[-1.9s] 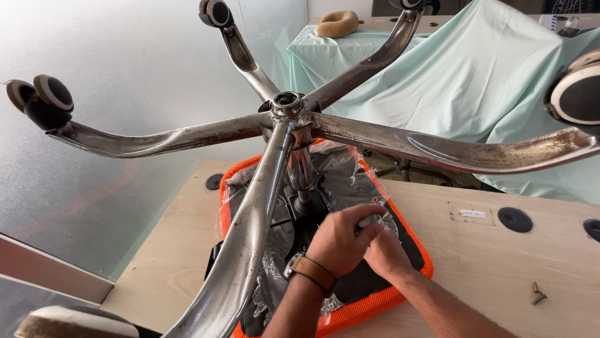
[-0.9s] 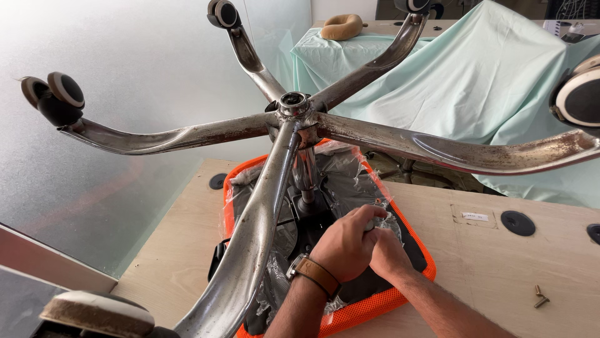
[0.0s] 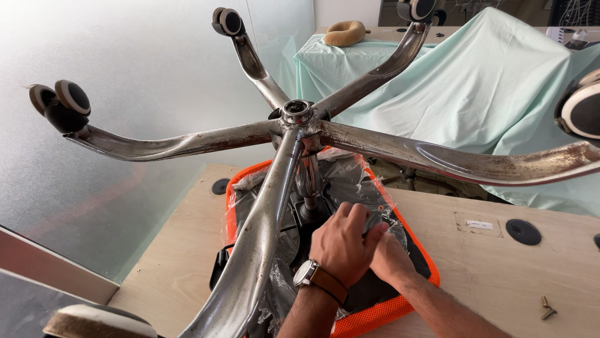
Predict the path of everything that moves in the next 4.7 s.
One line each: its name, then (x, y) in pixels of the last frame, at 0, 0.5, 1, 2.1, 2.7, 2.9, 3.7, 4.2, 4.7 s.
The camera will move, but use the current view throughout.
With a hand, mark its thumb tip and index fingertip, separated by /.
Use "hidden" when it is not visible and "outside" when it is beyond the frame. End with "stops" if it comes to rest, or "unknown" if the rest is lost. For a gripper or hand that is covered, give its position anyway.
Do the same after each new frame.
black screwdriver with silver end cap: (364, 225) (353, 222) (358, 225) (374, 228) (322, 220) (315, 224) (338, 224) (345, 228) (344, 228)
left hand: (385, 225)/(365, 221) (370, 212)/(358, 215) (380, 222)/(357, 225) (398, 235)/(376, 219) (342, 209)/(338, 215) (335, 211)/(332, 218) (353, 223)/(349, 219) (358, 227)/(352, 223) (358, 228)/(351, 224)
right hand: (367, 249)/(372, 246) (361, 250)/(364, 244) (365, 249)/(368, 237) (369, 250)/(369, 240) (355, 249)/(368, 248) (357, 252)/(359, 247) (356, 253)/(368, 243) (362, 251)/(364, 235) (358, 249)/(363, 238)

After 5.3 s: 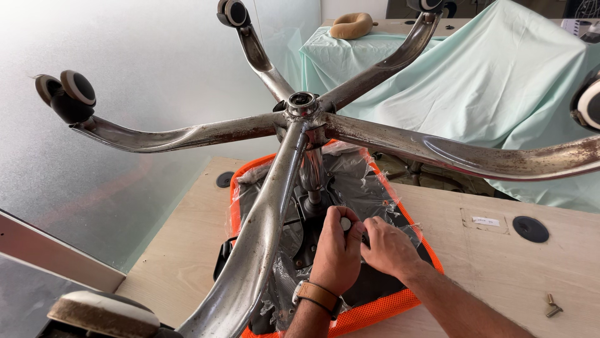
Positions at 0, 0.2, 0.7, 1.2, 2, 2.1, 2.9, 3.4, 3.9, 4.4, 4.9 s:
black screwdriver with silver end cap: (345, 224) (348, 225) (344, 227) (336, 226) (323, 223) (325, 224) (341, 233) (341, 234) (340, 233) (339, 232) (394, 217)
small metal bolt: hidden hidden hidden (373, 235) (393, 249) (396, 254) (402, 265) (404, 261) (404, 263) (403, 261) (399, 263)
left hand: (361, 224)/(354, 221) (361, 226)/(356, 222) (359, 226)/(353, 222) (352, 224)/(346, 222) (340, 216)/(334, 211) (343, 218)/(336, 214) (357, 228)/(350, 226) (356, 230)/(350, 226) (356, 229)/(349, 227) (355, 229)/(348, 225) (412, 215)/(404, 207)
right hand: (365, 244)/(372, 230) (362, 240)/(370, 237) (363, 245)/(371, 239) (369, 240)/(372, 229) (396, 252)/(398, 254) (398, 258)/(398, 253) (407, 267)/(401, 261) (407, 262)/(404, 255) (408, 265)/(402, 261) (406, 265)/(403, 260) (401, 271)/(400, 264)

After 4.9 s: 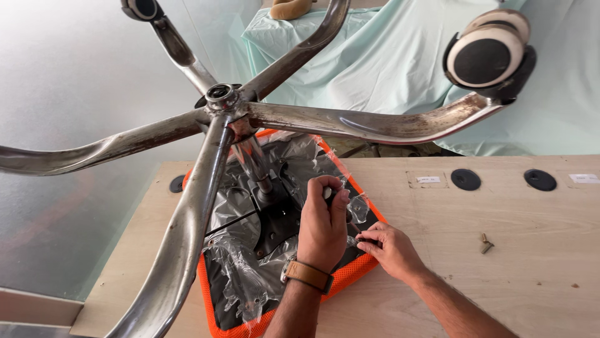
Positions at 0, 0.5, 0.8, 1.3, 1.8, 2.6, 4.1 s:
left hand: (344, 191)/(338, 186) (355, 193)/(348, 189) (355, 190)/(348, 183) (363, 190)/(372, 173) (349, 190)/(337, 159) (385, 200)/(380, 179) (380, 199)/(374, 185)

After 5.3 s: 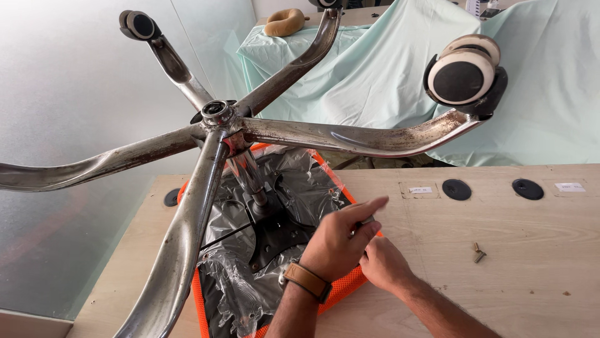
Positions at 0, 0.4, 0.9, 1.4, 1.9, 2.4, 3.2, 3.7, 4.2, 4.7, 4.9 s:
black screwdriver with silver end cap: (365, 223) (359, 208) (356, 211) (353, 214) (335, 213) (363, 216) (357, 222) (363, 222) (366, 217) (371, 213) (360, 216)
left hand: (379, 225)/(385, 198) (366, 206)/(364, 195) (371, 209)/(360, 198) (364, 211)/(355, 196) (344, 205)/(335, 197) (369, 222)/(368, 188) (376, 215)/(361, 200) (374, 227)/(368, 200) (366, 245)/(379, 191) (377, 214)/(369, 183) (375, 214)/(363, 198)
right hand: (361, 254)/(364, 255) (356, 246)/(362, 248) (355, 248)/(362, 253) (356, 248)/(362, 256) (348, 253)/(346, 251) (353, 256)/(352, 249) (351, 255)/(353, 248) (352, 257)/(353, 247) (351, 255)/(354, 243) (353, 255)/(355, 253) (353, 253)/(356, 251)

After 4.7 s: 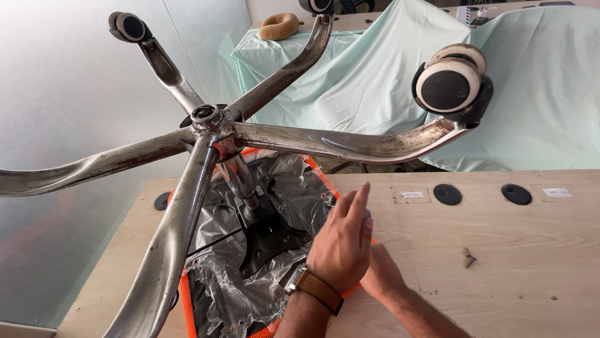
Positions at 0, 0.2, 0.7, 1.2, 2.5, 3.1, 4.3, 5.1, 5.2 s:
black screwdriver with silver end cap: (367, 215) (355, 217) (361, 210) hidden (344, 217) (351, 227) (349, 217) (342, 214) (345, 218)
left hand: (373, 216)/(366, 185) (370, 216)/(359, 200) (375, 214)/(356, 199) (364, 240)/(379, 210) (364, 207)/(347, 202) (370, 219)/(362, 205) (366, 217)/(344, 183) (354, 207)/(343, 197) (360, 212)/(345, 208)
right hand: (348, 256)/(350, 255) (348, 255)/(351, 253) (347, 261)/(350, 257) (349, 252)/(350, 235) (347, 252)/(350, 251) (345, 250)/(348, 244) (350, 243)/(356, 253) (348, 247)/(349, 251) (347, 247)/(349, 252)

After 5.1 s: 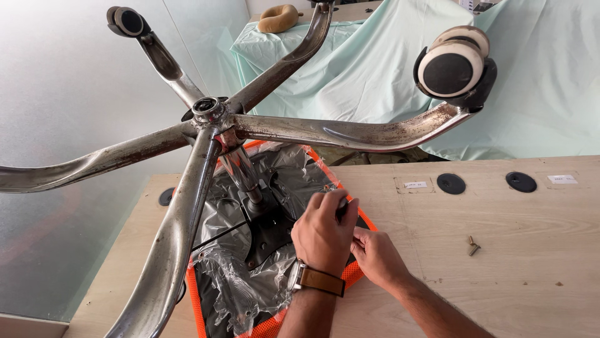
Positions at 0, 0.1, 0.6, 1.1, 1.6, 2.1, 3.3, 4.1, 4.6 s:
black screwdriver with silver end cap: (342, 208) (345, 212) (348, 219) (341, 217) (348, 202) (344, 212) (348, 226) (344, 205) (350, 206)
left hand: (354, 202)/(343, 192) (361, 206)/(345, 202) (364, 212)/(351, 199) (361, 206)/(334, 203) (362, 203)/(352, 180) (359, 225)/(359, 185) (363, 238)/(368, 201) (362, 206)/(333, 198) (365, 213)/(357, 185)

